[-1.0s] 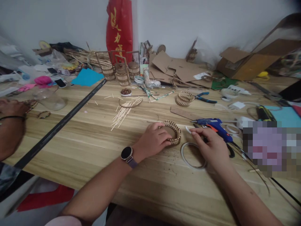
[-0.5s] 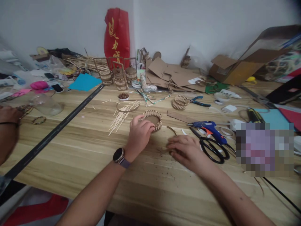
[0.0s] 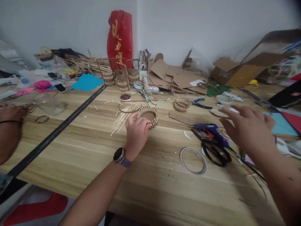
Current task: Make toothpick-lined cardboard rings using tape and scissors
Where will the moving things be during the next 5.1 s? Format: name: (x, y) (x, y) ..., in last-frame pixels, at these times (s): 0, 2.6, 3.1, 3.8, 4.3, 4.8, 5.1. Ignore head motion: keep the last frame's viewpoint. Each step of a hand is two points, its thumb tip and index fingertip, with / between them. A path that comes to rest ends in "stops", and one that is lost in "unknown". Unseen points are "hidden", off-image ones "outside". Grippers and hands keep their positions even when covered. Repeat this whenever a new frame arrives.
toothpick-lined cardboard ring: (147, 117) (138, 120) stops
blue hot glue gun: (210, 131) (210, 131) (210, 131) (211, 130) (214, 119) (212, 114) (213, 116)
short curved cardboard strip: (218, 115) (227, 120) (227, 120) (227, 120) hidden hidden hidden
left hand: (149, 123)/(151, 125) outside (194, 224)/(200, 221) (193, 178)/(182, 183) (204, 183)/(196, 188) (194, 188)/(188, 192) (191, 175)/(185, 179)
right hand: (220, 121)/(213, 116) outside (220, 217)/(218, 214) (222, 143)/(217, 139) (216, 129)/(220, 130) (212, 121)/(216, 120) (215, 155)/(215, 154)

